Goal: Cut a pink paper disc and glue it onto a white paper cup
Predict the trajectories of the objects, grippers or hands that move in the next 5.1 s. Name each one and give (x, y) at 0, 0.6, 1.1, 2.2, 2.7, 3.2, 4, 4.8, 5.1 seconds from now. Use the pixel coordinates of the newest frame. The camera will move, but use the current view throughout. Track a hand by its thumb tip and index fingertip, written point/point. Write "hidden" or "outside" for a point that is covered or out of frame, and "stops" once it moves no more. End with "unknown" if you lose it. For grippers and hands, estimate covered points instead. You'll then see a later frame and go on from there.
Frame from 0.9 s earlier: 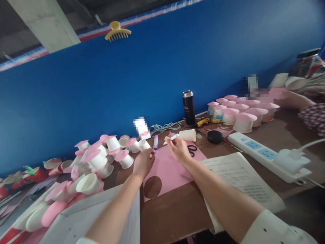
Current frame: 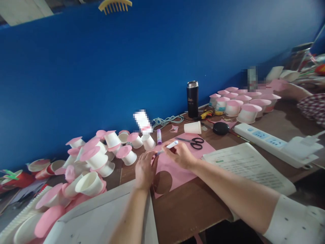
white pen: (170, 146) (164, 148) (172, 139) (167, 132) stops
black-handled scissors: (193, 142) (193, 142) (193, 142) (191, 142) (183, 139) (178, 129) (176, 138) (174, 151) (174, 153)
pink paper sheet: (179, 166) (179, 166) (179, 166) (179, 166) (181, 160) (176, 161) (179, 171) (147, 140) (147, 132)
left hand: (157, 157)/(157, 153) (155, 159)/(156, 157) (146, 157)/(146, 149) (149, 159)/(150, 158) (152, 157)/(151, 157) (149, 154)/(149, 152) (157, 156)/(158, 159) (129, 149)/(129, 150) (133, 151)/(132, 150)
right hand: (164, 149)/(162, 150) (159, 151)/(161, 158) (170, 139)/(171, 142) (195, 143)/(196, 141) (189, 143)/(185, 139) (187, 134)/(180, 129) (178, 139)/(171, 137) (173, 157)/(169, 156) (174, 158)/(169, 158)

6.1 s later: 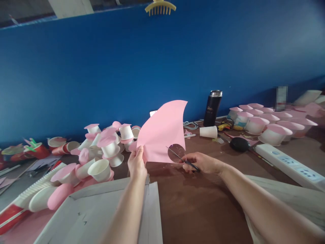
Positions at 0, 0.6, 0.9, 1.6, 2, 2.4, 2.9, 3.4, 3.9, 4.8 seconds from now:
black-handled scissors: (184, 160) (183, 157) (183, 155) stops
pink paper sheet: (164, 134) (166, 134) (168, 139) (168, 137) (167, 140) (167, 136) stops
left hand: (143, 146)/(142, 148) (148, 148)/(146, 148) (151, 149)/(150, 148) (157, 149)/(156, 149) stops
right hand: (183, 166)/(179, 166) (180, 162)/(178, 162) stops

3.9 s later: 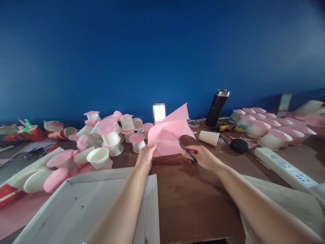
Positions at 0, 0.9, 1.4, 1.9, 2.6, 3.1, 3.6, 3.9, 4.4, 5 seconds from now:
pink paper sheet: (171, 134) (170, 132) (170, 127) (172, 126) (174, 128) (175, 126) (176, 124) (176, 123) stops
left hand: (159, 142)/(159, 142) (157, 142)/(156, 142) (155, 140)/(153, 140) (166, 143)/(165, 146) (166, 145)/(164, 148) (166, 145)/(164, 148) (165, 144)/(162, 146) (164, 144)/(161, 148) (163, 143)/(160, 148) (161, 141)/(159, 147)
right hand: (182, 154)/(183, 156) (182, 155)/(185, 159) (181, 155)/(180, 156) (180, 153)/(178, 150) stops

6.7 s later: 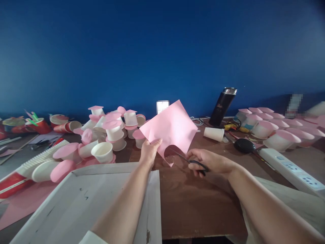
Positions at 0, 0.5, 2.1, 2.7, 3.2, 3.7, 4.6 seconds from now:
black-handled scissors: (188, 161) (189, 157) (185, 150) stops
pink paper sheet: (171, 127) (174, 132) hidden (178, 134) stops
right hand: (188, 165)/(186, 162) (189, 162)/(183, 162) (182, 154)/(182, 157) (183, 154)/(184, 158) (183, 154)/(185, 159) (183, 154)/(180, 156) (182, 154)/(184, 161)

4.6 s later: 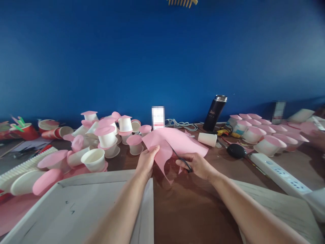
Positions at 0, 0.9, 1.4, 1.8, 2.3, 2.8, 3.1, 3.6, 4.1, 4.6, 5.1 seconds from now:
pink paper sheet: (173, 142) (173, 142) (176, 143) (177, 145) (182, 144) (181, 144) (181, 144) (181, 145) (183, 142) (186, 141) (186, 143)
left hand: (161, 145)/(161, 146) (160, 145)/(160, 146) (160, 146)/(161, 148) (163, 148)/(164, 151) (164, 149)/(163, 152) (163, 149)/(163, 152) (163, 148)/(163, 151) (161, 147)/(163, 149) (168, 150)/(168, 150) (167, 152)/(166, 154) (166, 152)/(166, 152)
right hand: (176, 161)/(178, 168) (178, 161)/(176, 165) (181, 165)/(176, 160) (182, 164)/(179, 165) (180, 163)/(177, 164) (180, 162)/(175, 162) (180, 163)/(179, 167) (179, 162)/(176, 164) (178, 160)/(173, 156) (179, 162)/(177, 162) (180, 161)/(176, 160)

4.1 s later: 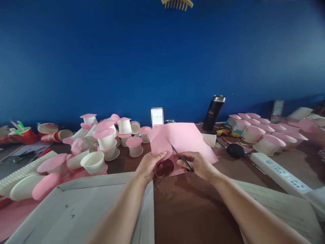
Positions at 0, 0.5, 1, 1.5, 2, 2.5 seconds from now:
right hand: (177, 161)/(173, 157) (178, 163)/(177, 164) (179, 162)/(176, 161) stops

